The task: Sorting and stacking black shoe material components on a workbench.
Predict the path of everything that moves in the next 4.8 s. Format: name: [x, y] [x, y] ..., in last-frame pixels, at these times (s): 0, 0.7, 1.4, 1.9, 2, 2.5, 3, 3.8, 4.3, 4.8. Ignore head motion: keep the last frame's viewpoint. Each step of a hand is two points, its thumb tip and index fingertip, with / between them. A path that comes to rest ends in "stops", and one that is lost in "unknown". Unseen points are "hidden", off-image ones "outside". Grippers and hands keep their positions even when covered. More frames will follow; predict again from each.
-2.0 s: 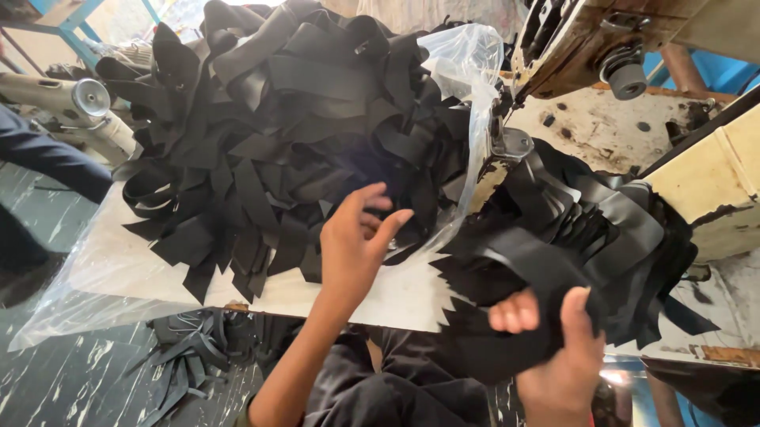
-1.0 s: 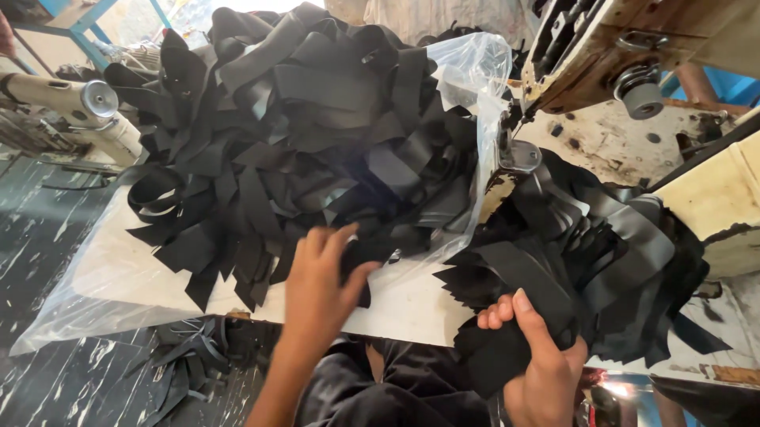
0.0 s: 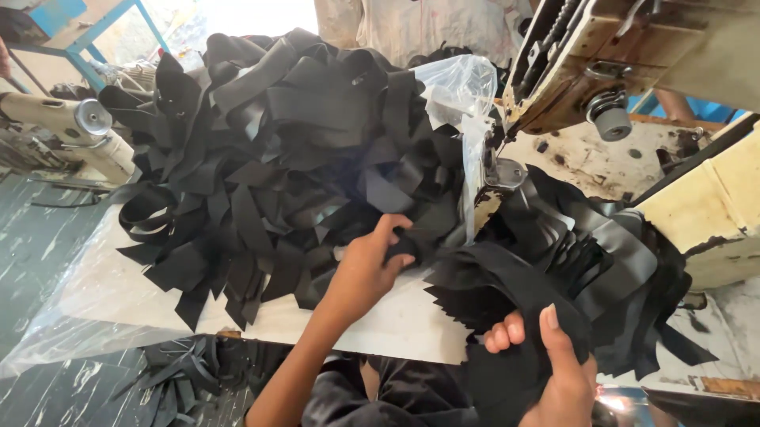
bundle of black strips: [511, 320] [498, 307] [519, 318] [525, 302] [509, 287] [530, 296] [499, 318] [495, 313] [507, 321] [501, 319]
black strip: [410, 243] [439, 273] hidden hidden hidden hidden hidden hidden hidden hidden
black strip: hidden hidden hidden [419, 280] [437, 299] [419, 312] [451, 252] hidden hidden hidden
black strip: hidden hidden hidden hidden hidden hidden hidden [451, 285] [465, 275] [489, 272]
left hand: [407, 264]/[403, 225] [420, 311]/[426, 286] [415, 243]/[427, 203] [405, 280]/[420, 272] [411, 301]/[442, 283] [414, 316]/[416, 304] [418, 277]/[414, 229] [435, 317]/[452, 292] [417, 277]/[414, 221] [407, 269]/[389, 255]
right hand: [552, 316]/[532, 307] [502, 308]/[496, 297] [557, 320]/[554, 314] [497, 318]/[511, 292] [441, 349]/[476, 286] [546, 268]/[538, 252] [492, 326]/[487, 299] [497, 313]/[486, 294] [495, 331]/[491, 309] [529, 312]/[525, 307]

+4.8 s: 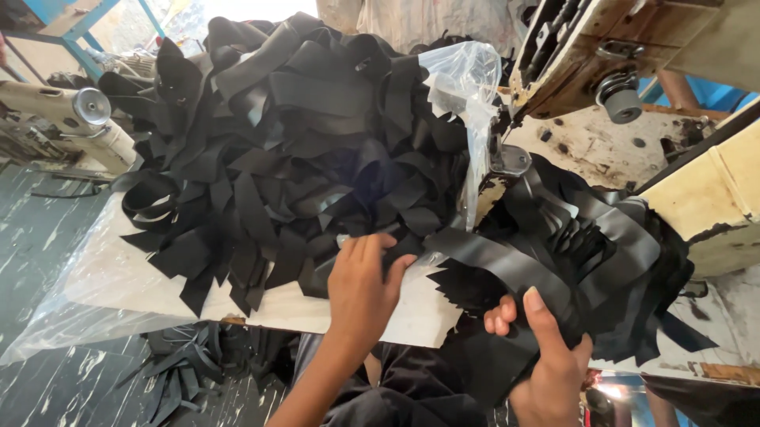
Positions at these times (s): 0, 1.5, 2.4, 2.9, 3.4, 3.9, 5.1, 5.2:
bundle of black strips: [505, 306] [507, 308] [543, 302] [541, 302] [537, 305] [537, 306] [522, 295] [533, 293]
wide black strip: hidden hidden hidden [435, 219] [436, 218] [436, 231] [480, 307] [461, 295]
left hand: [409, 256]/[390, 243] [400, 329]/[398, 253] [442, 229]/[463, 200] [438, 227]/[424, 194] [445, 238]/[436, 202] [438, 236]/[429, 231] [442, 338]/[462, 334] [431, 318]/[461, 274]
right hand: [533, 299]/[529, 294] [518, 298]/[530, 279] [554, 308]/[555, 296] [555, 306]/[556, 296] [558, 312]/[555, 300] [558, 311]/[558, 303] [548, 279]/[561, 280] [549, 285]/[555, 281]

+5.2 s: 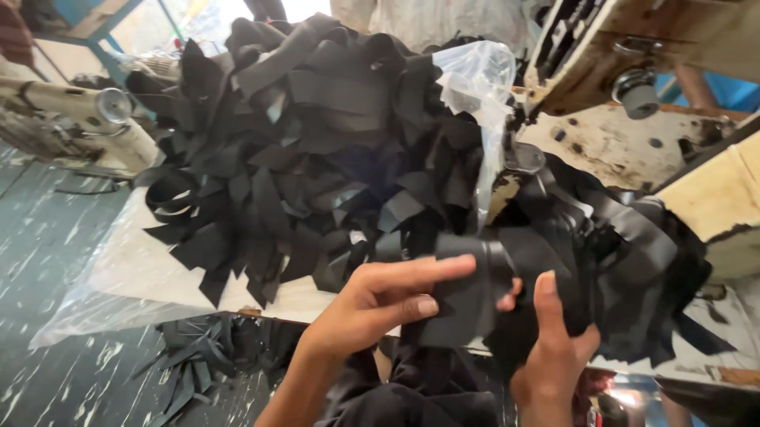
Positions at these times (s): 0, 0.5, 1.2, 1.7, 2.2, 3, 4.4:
bundle of black strips: [534, 291] [526, 305] [538, 306] [526, 299] [544, 305] [511, 307] [498, 302]
wide black strip: [463, 291] [507, 250] hidden hidden hidden hidden hidden
black strip: hidden hidden [425, 212] [489, 259] hidden hidden hidden
left hand: [433, 312]/[463, 269] [438, 262]/[436, 185] [432, 250]/[440, 232] [477, 305]/[491, 221] [421, 193]/[396, 142] [458, 266]/[474, 230] [434, 363]/[453, 315]
right hand: [549, 283]/[556, 280] [541, 319]/[550, 285] [560, 301]/[565, 287] [543, 302]/[559, 282] [599, 324]/[572, 316] [518, 299]/[520, 277] [507, 299]/[498, 272]

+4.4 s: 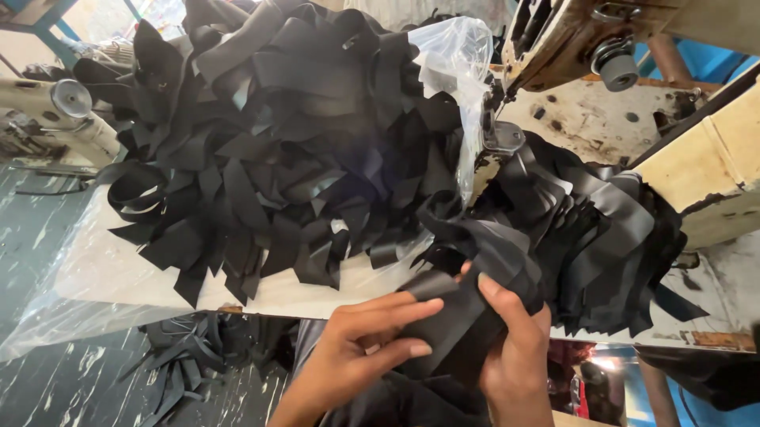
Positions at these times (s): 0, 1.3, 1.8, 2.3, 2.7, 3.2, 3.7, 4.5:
bundle of black strips: [484, 291] [453, 298] [452, 302] [443, 311] [502, 295] [493, 295] [484, 296] [465, 297]
black strip: hidden hidden hidden hidden [361, 221] [390, 246] hidden hidden
left hand: [422, 359]/[438, 308] [419, 325]/[397, 266] [410, 322]/[418, 272] [397, 343]/[423, 305] [391, 231]/[358, 215] [383, 254]/[398, 224] [399, 255]/[358, 220] [432, 320]/[435, 315]
right hand: [493, 287]/[483, 260] [454, 304]/[466, 280] [442, 320]/[442, 297] [427, 354]/[423, 326] [529, 286]/[525, 278] [508, 288]/[511, 275] [494, 291]/[497, 278] [497, 304]/[497, 282]

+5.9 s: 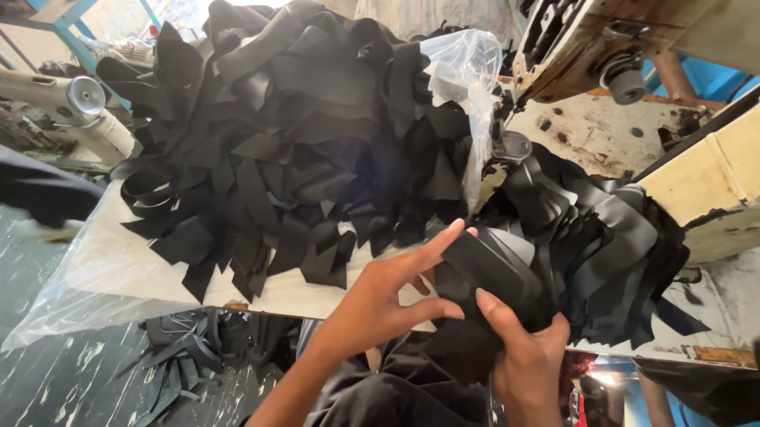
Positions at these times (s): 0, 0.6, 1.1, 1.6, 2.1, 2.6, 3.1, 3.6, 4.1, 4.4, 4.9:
bundle of black strips: [489, 297] [555, 291] [598, 211] [556, 242] [550, 232] stops
small bundle of black strips: hidden hidden hidden hidden [425, 199] [440, 317] [510, 266] [463, 301] [459, 287] [456, 333] [520, 280]
left hand: [454, 323]/[458, 227] [500, 383]/[515, 294] [580, 253]/[569, 208] [531, 287]/[507, 239] [430, 191]/[428, 185] [419, 306]/[443, 273] [371, 186]/[372, 176] [443, 308]/[475, 285] [449, 372]/[474, 357] [439, 334]/[480, 312] [371, 159]/[373, 153]
right hand: [493, 305]/[508, 275] [550, 304]/[554, 270] [619, 187]/[614, 184] [561, 212]/[612, 200] [513, 259]/[522, 246] [446, 323]/[428, 296] [553, 271]/[509, 294] [484, 312]/[430, 262] [531, 296]/[439, 273] [434, 366]/[432, 292] [529, 283]/[491, 292]

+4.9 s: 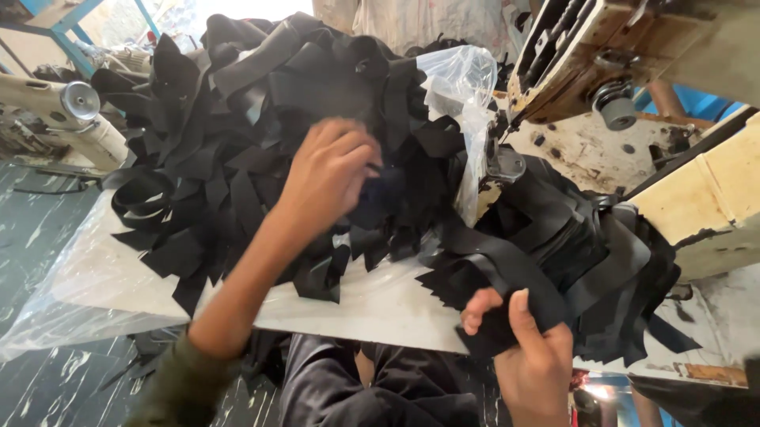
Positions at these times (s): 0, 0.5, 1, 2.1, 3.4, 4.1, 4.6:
small bundle of black strips: [513, 291] [479, 276] [443, 353] [468, 289] [519, 272] [518, 287] [466, 298]
black strip: [374, 176] [413, 281] hidden hidden hidden hidden hidden
left hand: [369, 172]/[371, 167] [424, 304]/[427, 248] [434, 335]/[441, 332] [439, 352]/[469, 264] [390, 320]/[404, 292] [280, 239]/[264, 226] [333, 300]/[319, 285]
right hand: [522, 293]/[485, 302] [451, 293]/[451, 271] [453, 379]/[416, 352] [451, 324]/[446, 311] [529, 263]/[508, 270] [522, 306]/[509, 280] [468, 300]/[455, 301]

